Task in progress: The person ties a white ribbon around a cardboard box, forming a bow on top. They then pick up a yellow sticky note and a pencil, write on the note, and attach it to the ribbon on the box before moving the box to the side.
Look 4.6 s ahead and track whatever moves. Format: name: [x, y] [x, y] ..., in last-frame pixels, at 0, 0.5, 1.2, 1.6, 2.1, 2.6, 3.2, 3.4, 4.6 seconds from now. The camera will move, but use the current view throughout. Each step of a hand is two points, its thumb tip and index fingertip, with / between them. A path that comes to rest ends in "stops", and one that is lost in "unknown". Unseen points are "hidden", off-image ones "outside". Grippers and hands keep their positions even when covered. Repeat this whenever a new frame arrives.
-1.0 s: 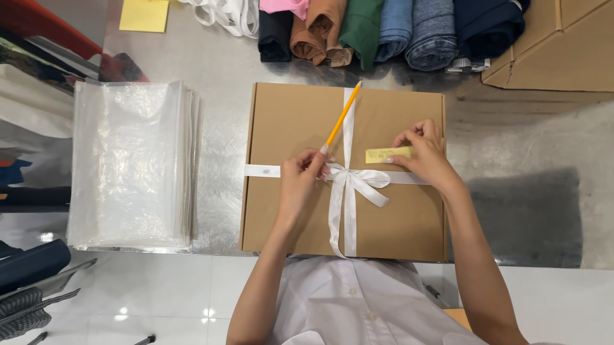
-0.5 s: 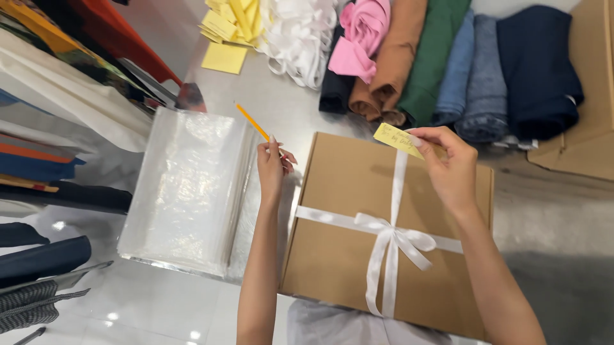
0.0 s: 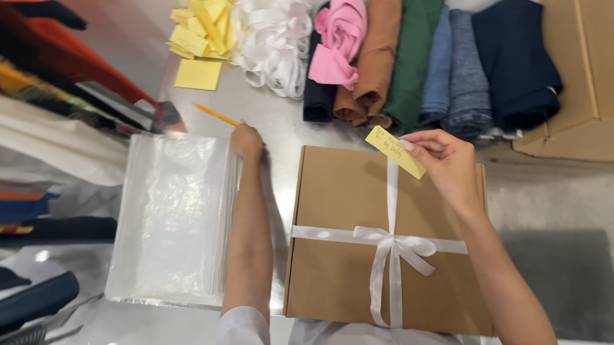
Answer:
folded yellow sticky note with writing: [395, 151] [442, 200] [458, 217] [449, 226] [453, 243] [454, 241] [457, 241] [457, 241] [534, 279]
cardboard box tied with white ribbon: [390, 240] [390, 240] [390, 240] [390, 240] [390, 240] [390, 240] [390, 240] [390, 240] [471, 258]
left hand: [243, 122]/[246, 133] [360, 157]/[355, 162] [428, 239]/[422, 234] [421, 241]/[420, 236] [415, 235]/[415, 230] [427, 237]/[426, 217] [420, 219]/[412, 203] [372, 207]/[363, 196] [411, 219]/[380, 205]
right hand: [404, 144]/[407, 137] [451, 195]/[453, 183] [464, 213]/[470, 204] [455, 223]/[455, 214] [454, 240]/[455, 233] [474, 248]/[485, 226] [510, 251]/[505, 244] [494, 249]/[496, 238] [555, 276]/[537, 270]

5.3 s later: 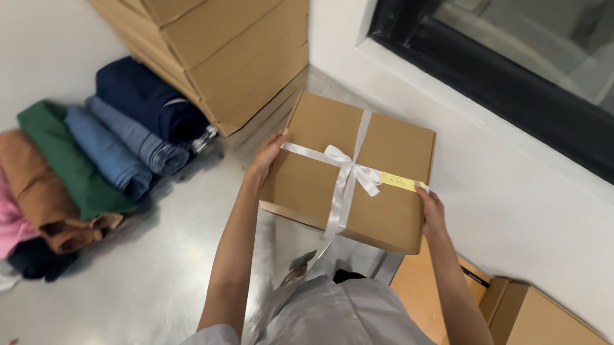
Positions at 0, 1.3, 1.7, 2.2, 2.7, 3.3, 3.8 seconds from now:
folded yellow sticky note with writing: [398, 182] [370, 147] [369, 146] [362, 143] [359, 144] [359, 144] hidden
cardboard box tied with white ribbon: [350, 169] [327, 127] [326, 123] [315, 119] stops
left hand: [294, 132]/[287, 133] [291, 125]/[270, 111] [289, 142]/[264, 139] [341, 161]/[304, 164] [333, 175]/[298, 171] outside outside
right hand: [414, 183]/[421, 188] [385, 152]/[400, 156] [391, 139]/[403, 147] [369, 148]/[391, 151] [387, 140]/[405, 131] [242, 194]/[242, 187] outside/[108, 329]

